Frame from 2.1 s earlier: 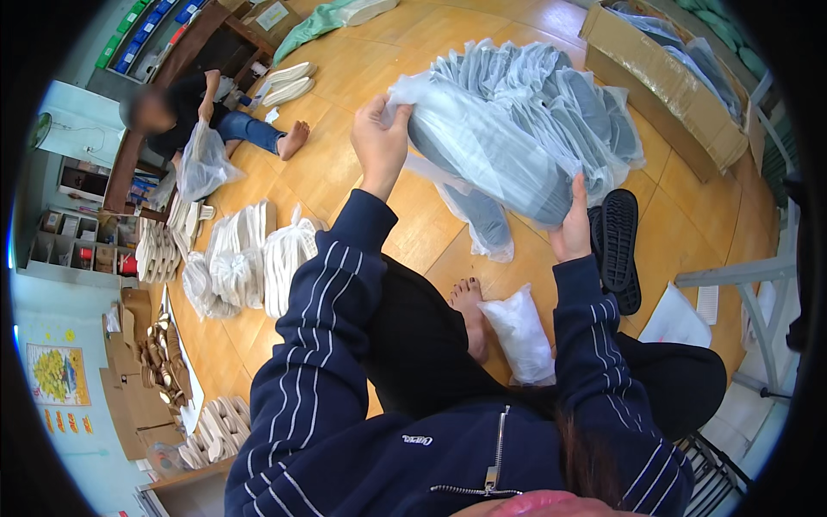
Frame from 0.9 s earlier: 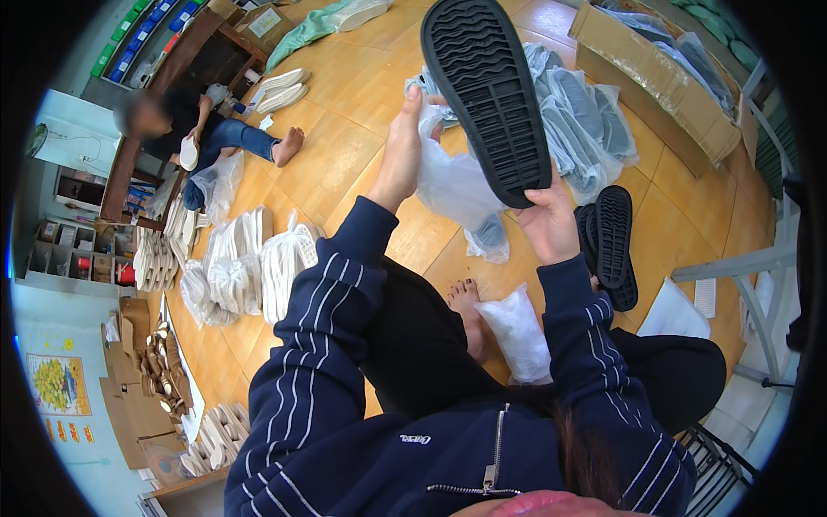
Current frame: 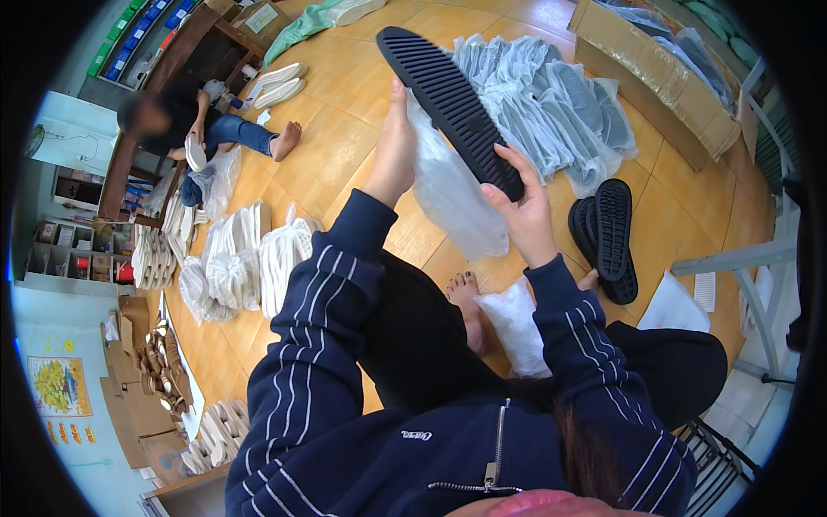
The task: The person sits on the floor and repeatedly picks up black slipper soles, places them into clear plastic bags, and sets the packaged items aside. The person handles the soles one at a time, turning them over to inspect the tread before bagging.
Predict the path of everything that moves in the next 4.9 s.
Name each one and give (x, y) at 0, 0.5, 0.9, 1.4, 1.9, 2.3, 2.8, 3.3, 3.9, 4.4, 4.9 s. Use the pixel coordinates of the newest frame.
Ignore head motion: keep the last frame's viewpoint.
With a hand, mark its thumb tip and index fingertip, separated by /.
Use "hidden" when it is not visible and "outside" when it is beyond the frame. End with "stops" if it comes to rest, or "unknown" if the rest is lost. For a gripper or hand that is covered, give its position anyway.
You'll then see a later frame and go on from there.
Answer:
black slipper sole: (452, 111) (466, 125) (500, 156) (555, 172) (611, 218) (617, 223) stops
black slipper sole: (490, 209) (490, 209) (490, 209) (490, 209) (490, 209) (474, 194) (498, 221) (493, 199) (491, 176) (495, 206) (495, 130)
bunch of clear plastic bags: (452, 191) (444, 194) (455, 220) (408, 206) (408, 206) (414, 206) (413, 204) (409, 200) (426, 184) (409, 166) (439, 180)
left hand: (392, 78)/(437, 91) (423, 93)/(441, 93) (463, 115)/(469, 131) (452, 151)/(440, 157) (448, 142)/(435, 145) (453, 142)/(438, 143) (449, 141)/(437, 142) (431, 127)/(420, 131) (424, 100)/(433, 105) (334, 86)/(359, 82) (450, 104)/(459, 108)
right hand: (482, 191)/(500, 152) (544, 162)/(509, 148) (554, 168)/(500, 158) (558, 170)/(557, 165) (574, 221)/(588, 208) (493, 278)/(498, 253) (514, 267)/(520, 235) (507, 225)/(497, 223) (538, 192)/(506, 186) (531, 221)/(519, 218) (557, 165)/(517, 156)

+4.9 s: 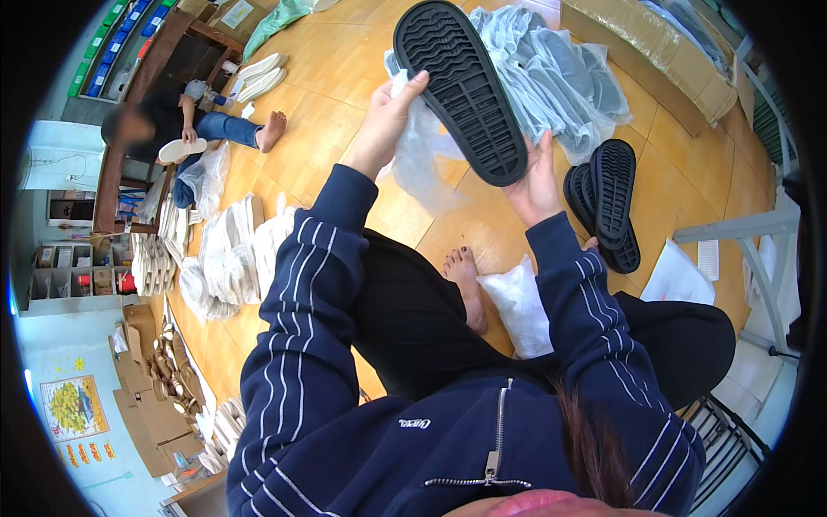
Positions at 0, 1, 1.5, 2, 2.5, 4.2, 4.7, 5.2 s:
black slipper sole: (463, 94) (445, 103) (496, 136) (620, 186) stops
black slipper sole: hidden hidden hidden (481, 115) (481, 115) (524, 99) (412, 100) (496, 105)
bunch of clear plastic bags: (420, 155) (423, 170) (429, 190) (418, 190) (442, 175) (430, 165) (466, 158) (450, 202)
clear plastic bag: hidden hidden hidden (481, 115) (481, 115) (523, 105) (415, 108) (487, 121)
left hand: (424, 75)/(436, 80) (420, 78)/(433, 81) (449, 124)/(439, 121) (449, 114)/(446, 110) (465, 133)/(459, 118) (437, 106)/(422, 109) (394, 74)/(422, 73) (478, 150)/(482, 138)
right hand: (544, 132)/(502, 125) (484, 150)/(485, 121) (526, 135)/(493, 125) (602, 196)/(619, 185) (504, 168)/(510, 166) (512, 143)/(520, 131) (494, 141)/(474, 137) (513, 134)/(482, 134)

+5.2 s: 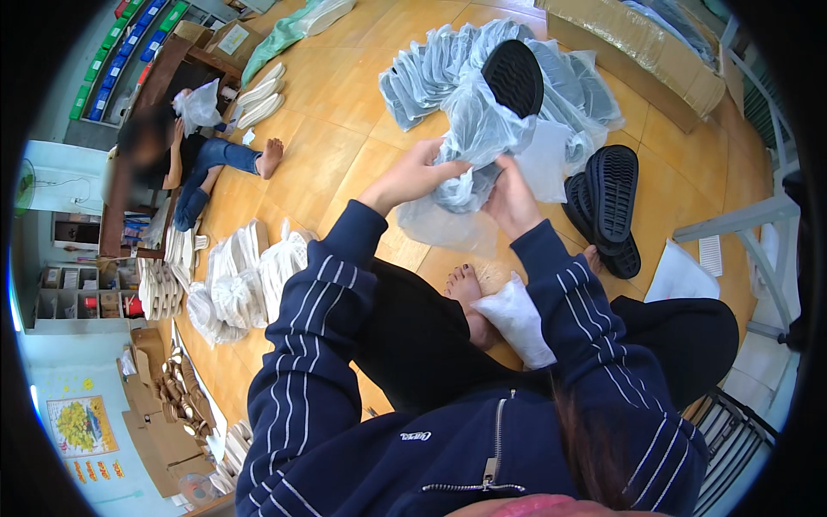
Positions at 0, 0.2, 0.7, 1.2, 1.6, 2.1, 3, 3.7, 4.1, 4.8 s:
black slipper sole: (488, 123) (491, 156) (544, 142) (520, 181) (461, 115) (441, 108) (436, 112) (427, 103) (377, 139) (381, 138)
bunch of clear plastic bags: (448, 222) (428, 250) (445, 203) (428, 164) (444, 221) (445, 214) (447, 214) (448, 209) (485, 202) (490, 199)
clear plastic bag: (481, 140) (478, 165) (491, 132) hidden hidden hidden hidden hidden hidden hidden
left hand: (472, 169)/(476, 156) (462, 182)/(466, 176) (399, 123)/(412, 124) (476, 151)/(472, 146) (434, 110)/(446, 110) (410, 99)/(425, 99) (409, 102)/(422, 102) (397, 99)/(419, 95) (384, 110)/(445, 90) (390, 113)/(444, 92)
right hand: (506, 151)/(476, 152) (570, 139)/(539, 133) (616, 146)/(617, 138) (591, 115)/(581, 99) (753, 319)/(773, 274) unknown

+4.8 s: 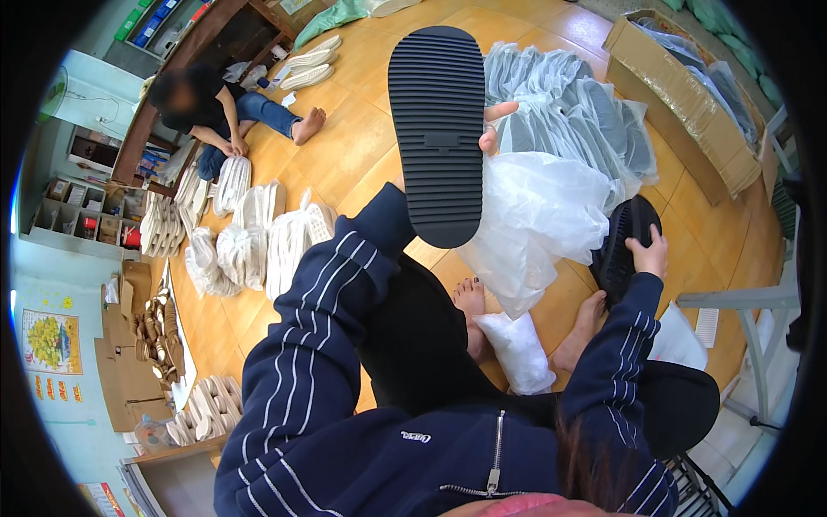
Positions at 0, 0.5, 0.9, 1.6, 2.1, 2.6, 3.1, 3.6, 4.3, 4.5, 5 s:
black slipper sole: (628, 243) (500, 146) (491, 144) (628, 148) (666, 163) (676, 172) (690, 189) (628, 156) (595, 147) (613, 156) (503, 159)
black slipper sole: (438, 136) (477, 150) (475, 150) (585, 142) (605, 146) (610, 142) (623, 146) (575, 136) (540, 141) (531, 142) (506, 146)
bunch of clear plastic bags: (530, 222) (494, 251) (488, 246) (501, 194) (506, 180) (472, 146) (501, 168) (504, 217) (500, 188) (499, 205) (468, 200)
left hand: (459, 115)/(511, 110) (463, 103)/(513, 133) (453, 98)/(502, 131) (469, 109)/(474, 98) (424, 97)/(450, 97) (372, 102)/(392, 93) (488, 125)/(479, 132) (517, 165)/(509, 155) (486, 165)/(493, 141) (492, 164)/(503, 141) (452, 128)/(446, 101)
right hand: (627, 240)/(652, 221) (500, 202)/(515, 153) (496, 214)/(508, 156) (614, 177)/(598, 167) (616, 185)/(598, 176) (625, 183)/(608, 175) (631, 183)/(612, 169) (593, 180)/(569, 172) (578, 176)/(581, 170) (579, 177)/(592, 173) (528, 202)/(547, 171)

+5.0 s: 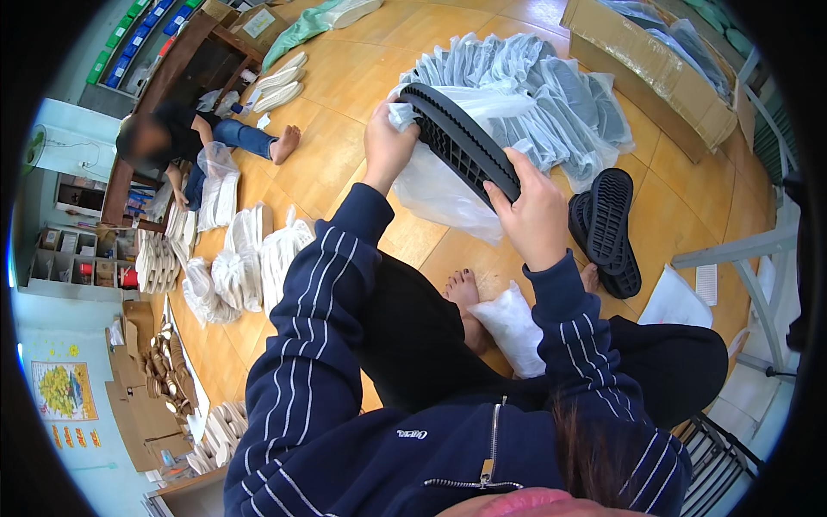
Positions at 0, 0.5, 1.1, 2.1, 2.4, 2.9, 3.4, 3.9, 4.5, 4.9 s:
black slipper sole: (456, 146) (492, 156) (514, 124) (499, 142) (499, 154) (469, 136) (514, 190) hidden hidden hidden
black slipper sole: (467, 134) hidden hidden hidden (493, 201) (475, 194) hidden hidden hidden hidden
black slipper sole: hidden hidden hidden hidden hidden hidden (492, 129) (492, 129) (492, 129) (469, 154)
bunch of clear plastic bags: (439, 194) (455, 212) (461, 186) (488, 260) (496, 265) (501, 241) (461, 246) (467, 217) (461, 252) (457, 227)
clear plastic bag: (488, 106) (445, 108) (501, 80) (496, 121) (503, 135) (469, 124) (517, 178) hidden hidden hidden
left hand: (413, 126)/(404, 101) (473, 162)/(501, 115) (470, 163)/(481, 148) (478, 128)/(491, 135) (462, 129)/(479, 141) (431, 119)/(447, 126) (497, 178)/(488, 184) (481, 185)/(478, 174) (484, 243)/(504, 216) (487, 190)/(472, 181)
right hand: (493, 185)/(508, 152) (519, 174)/(531, 159) (545, 155)/(556, 141) (551, 152)/(550, 143) (536, 168)/(534, 158) (566, 138)/(566, 119) (527, 182)/(518, 178) (658, 24)/(673, 37) (503, 181)/(518, 179) (495, 184)/(493, 188)

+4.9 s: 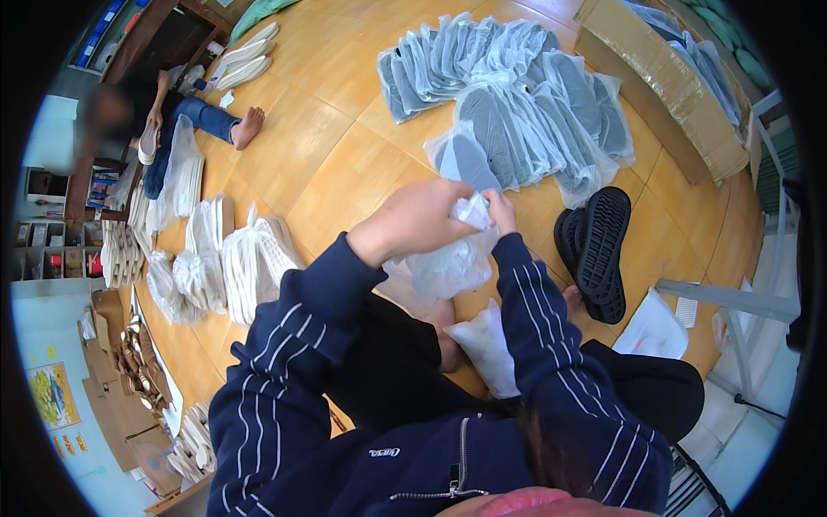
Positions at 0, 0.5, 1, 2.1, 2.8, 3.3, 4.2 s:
black slipper sole: (467, 169) (422, 176) (509, 335) (547, 178) (546, 218) (562, 200) (564, 246)
bunch of clear plastic bags: (446, 265) (417, 244) (448, 343) (451, 243) (378, 165) (405, 202) (378, 146)
left hand: (487, 227)/(468, 207) (450, 128)/(440, 131) (474, 249)/(481, 236) (376, 93)/(433, 124) (288, 86)/(310, 106) (404, 104)/(408, 108) (351, 94)/(330, 83)
right hand: (486, 190)/(483, 194) (464, 222)/(478, 213) (610, 189)/(593, 183) (596, 193)/(580, 182) (604, 194)/(595, 190) (647, 200)/(632, 181) (634, 191)/(620, 183)

